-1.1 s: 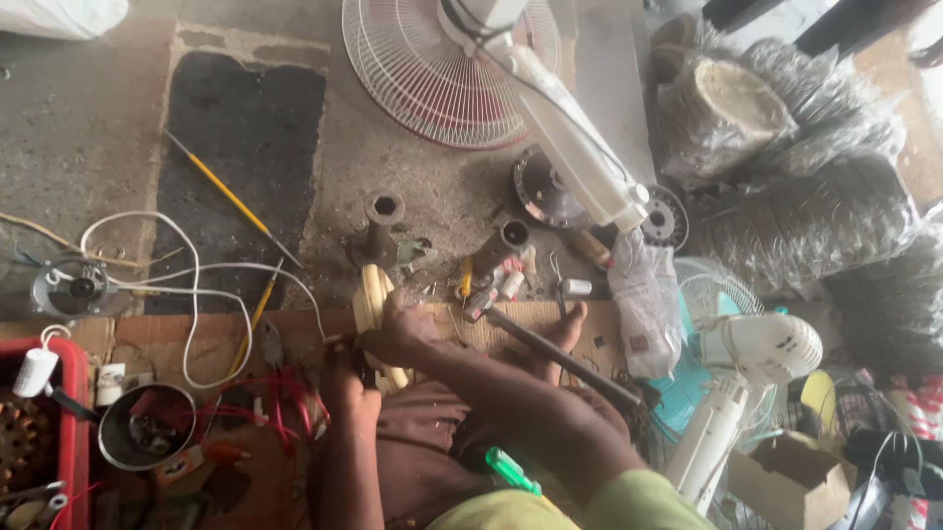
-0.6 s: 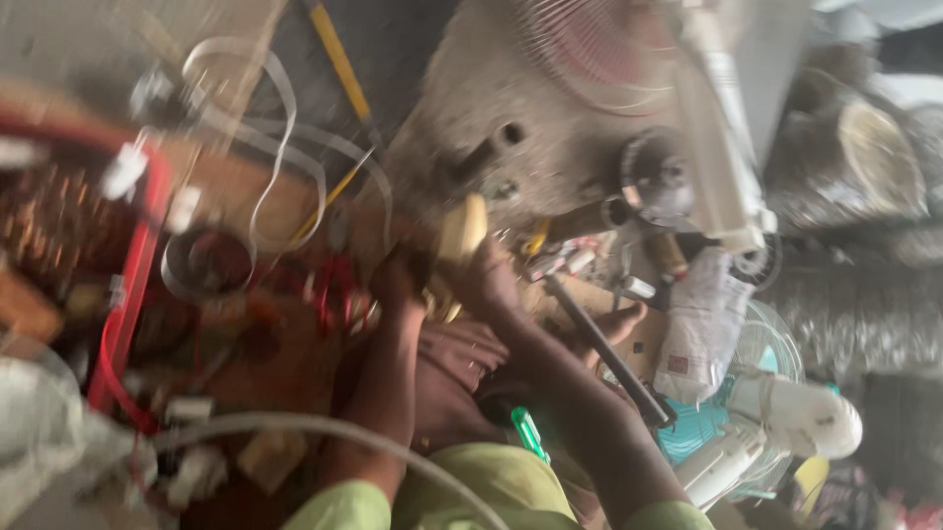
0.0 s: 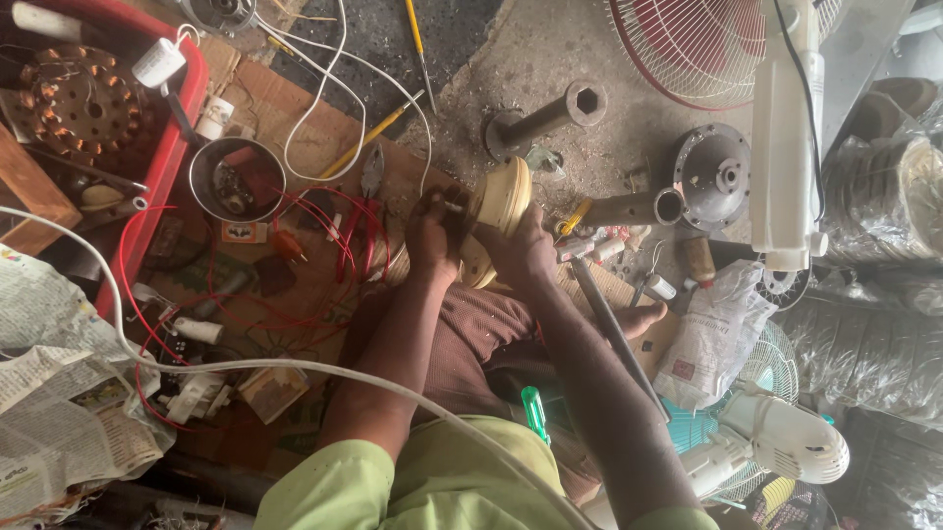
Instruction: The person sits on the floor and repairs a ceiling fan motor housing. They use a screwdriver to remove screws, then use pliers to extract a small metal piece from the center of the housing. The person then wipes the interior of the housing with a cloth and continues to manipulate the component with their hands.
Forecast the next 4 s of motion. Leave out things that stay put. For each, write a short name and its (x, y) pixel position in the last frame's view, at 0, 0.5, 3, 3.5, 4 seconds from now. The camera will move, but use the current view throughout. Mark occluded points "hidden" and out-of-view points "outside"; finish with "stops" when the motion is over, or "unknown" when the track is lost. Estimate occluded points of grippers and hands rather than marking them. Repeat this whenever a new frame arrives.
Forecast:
cream ceiling fan motor housing: (500, 202) (501, 201) (488, 227) stops

